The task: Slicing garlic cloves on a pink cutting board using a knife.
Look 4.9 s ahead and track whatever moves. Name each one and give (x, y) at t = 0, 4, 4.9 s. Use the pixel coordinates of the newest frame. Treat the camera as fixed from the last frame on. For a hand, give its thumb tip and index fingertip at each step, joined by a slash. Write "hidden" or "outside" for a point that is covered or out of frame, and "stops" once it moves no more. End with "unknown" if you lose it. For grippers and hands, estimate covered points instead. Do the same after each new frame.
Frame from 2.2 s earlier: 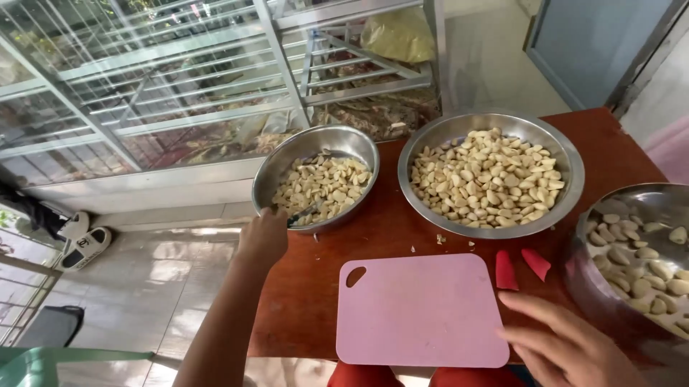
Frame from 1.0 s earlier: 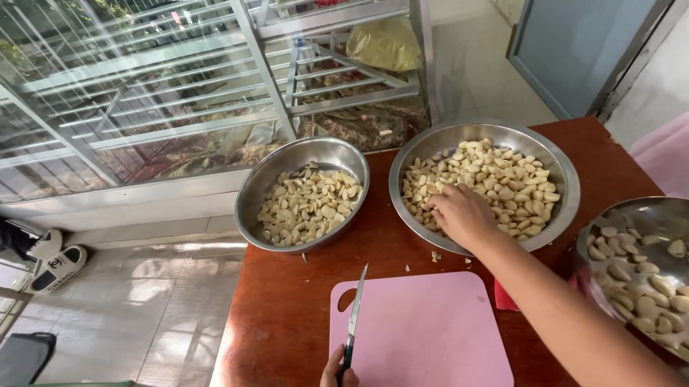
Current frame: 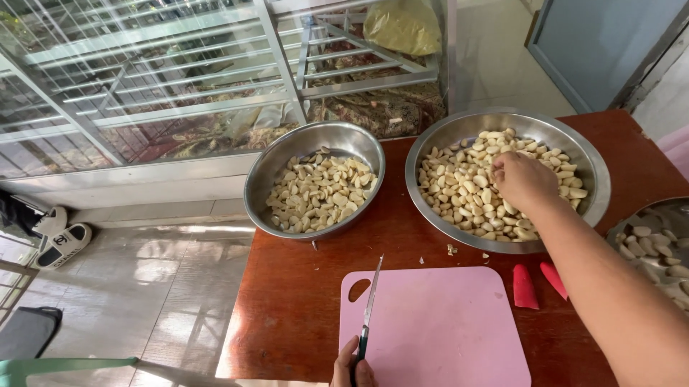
right hand: (501, 173)/(495, 170) (478, 182)/(476, 183) (505, 169)/(504, 166)

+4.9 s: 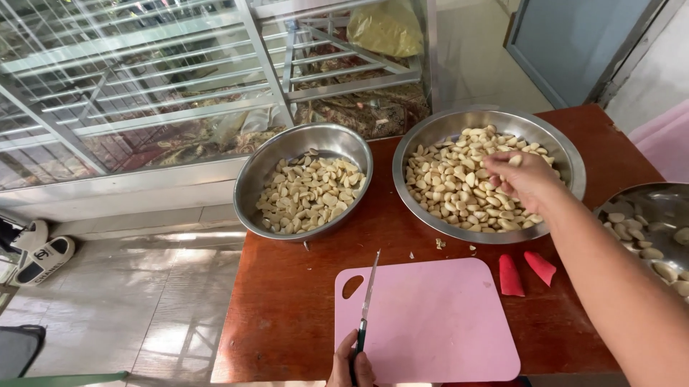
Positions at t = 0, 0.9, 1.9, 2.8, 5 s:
right hand: (487, 164)/(486, 161) (508, 208)/(500, 197) (479, 188)/(483, 192) (476, 201)/(480, 194) (499, 161)/(489, 151)

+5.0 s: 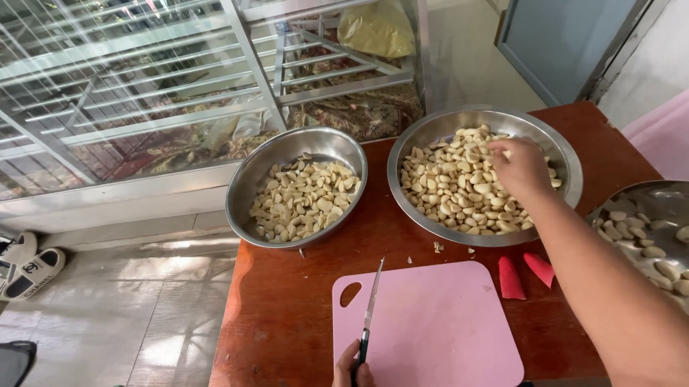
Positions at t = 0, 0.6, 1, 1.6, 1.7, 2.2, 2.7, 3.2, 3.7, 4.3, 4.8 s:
small knife with dark handle: hidden (367, 321) (369, 324) (370, 319) (371, 319) (371, 321) (370, 319) (371, 320) (371, 321) (373, 323) (382, 324)
handful of peeled garlic cloves: (508, 157) (486, 184) (481, 285) (460, 309) (452, 310) (475, 309) stops
single peeled garlic clove: hidden hidden hidden hidden hidden hidden hidden hidden (505, 198) (442, 335) (426, 349)
right hand: (495, 162)/(485, 152) (478, 169)/(473, 166) (457, 288)/(454, 282) (435, 311)/(442, 305) (437, 316)/(442, 307) (501, 220)/(485, 201) (497, 203)/(494, 199) (515, 186)/(509, 181) (502, 204)/(501, 191) (445, 342)/(439, 327) (427, 355)/(422, 348)

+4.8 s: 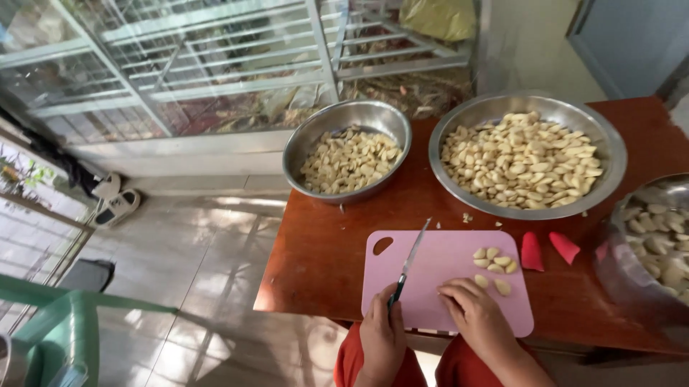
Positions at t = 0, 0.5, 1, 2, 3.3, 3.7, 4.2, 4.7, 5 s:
small knife with dark handle: (406, 268) (411, 265) (422, 285) (423, 290) (411, 300) (421, 320) (429, 330) stops
single peeled garlic clove: (441, 295) hidden hidden hidden (427, 295) (429, 298) stops
left hand: (396, 305)/(395, 288) (408, 307)/(397, 282) (414, 322)/(407, 299) (411, 322)/(407, 301) (407, 345)/(404, 313) (414, 371)/(412, 336) (422, 384)/(420, 344) stops

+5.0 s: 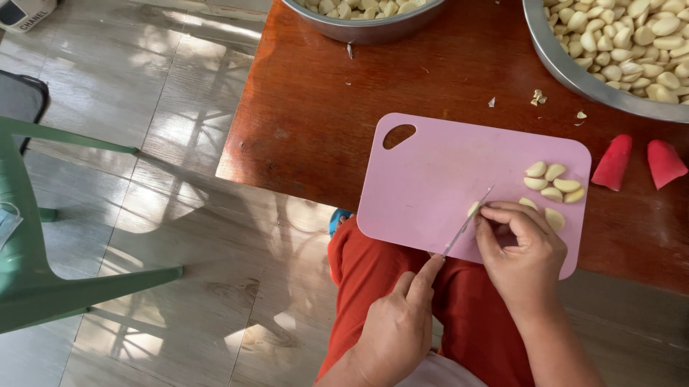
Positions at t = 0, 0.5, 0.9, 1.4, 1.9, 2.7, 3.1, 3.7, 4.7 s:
small knife with dark handle: (452, 243) (448, 245) (448, 244) (435, 200) (447, 157) (443, 162) stops
red rubber finger guard: (611, 162) (611, 162) (611, 162) (611, 162) (607, 157) (518, 209) (532, 204) (553, 262) (627, 326)
left hand: (425, 294)/(434, 258) (414, 301)/(432, 258) (417, 298)/(433, 257) (416, 247)/(422, 216) (456, 199)/(474, 169) (495, 202)/(537, 180) (506, 200)/(534, 193) (513, 256)/(560, 250) (619, 335)/(636, 311)
right hand: (481, 213)/(482, 212) (482, 212)/(483, 211) (482, 212)/(483, 210) (486, 220)/(487, 210) (615, 176)/(636, 150) (533, 241)/(558, 205) (591, 239)/(592, 217) outside/(626, 260) outside

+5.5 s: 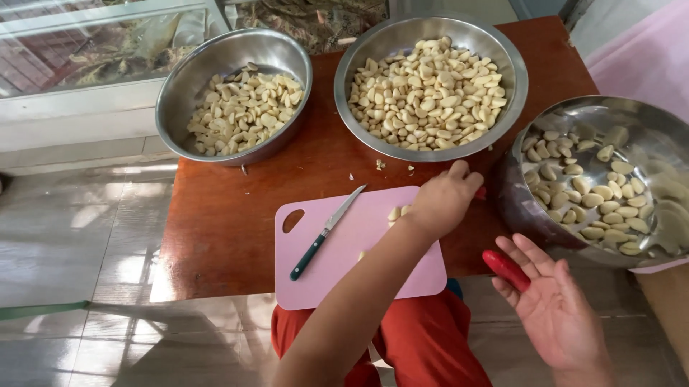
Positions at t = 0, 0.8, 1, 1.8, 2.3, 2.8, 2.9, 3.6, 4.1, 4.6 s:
small knife with dark handle: (327, 230) (327, 230) (327, 230) (322, 230) (331, 279) (345, 289) (344, 289) (345, 291) stops
red rubber finger guard: (506, 270) (480, 281) (477, 293) (440, 246) hidden hidden hidden hidden hidden hidden
red rubber finger guard: (480, 192) (474, 264) (487, 275) (432, 223) (376, 253) stops
left hand: (465, 194)/(475, 186) (459, 263)/(477, 244) (458, 283)/(485, 254) (300, 264)/(309, 244) (321, 319)/(322, 288) (334, 341)/(334, 305) (333, 341)/(333, 304) (334, 344)/(334, 305) (334, 346)/(336, 305) (331, 354)/(336, 307)
right hand: (560, 259)/(517, 236) (503, 274)/(477, 257) (505, 267)/(462, 252) (425, 250)/(428, 225) (370, 265)/(375, 254) (362, 260)/(369, 260) stops

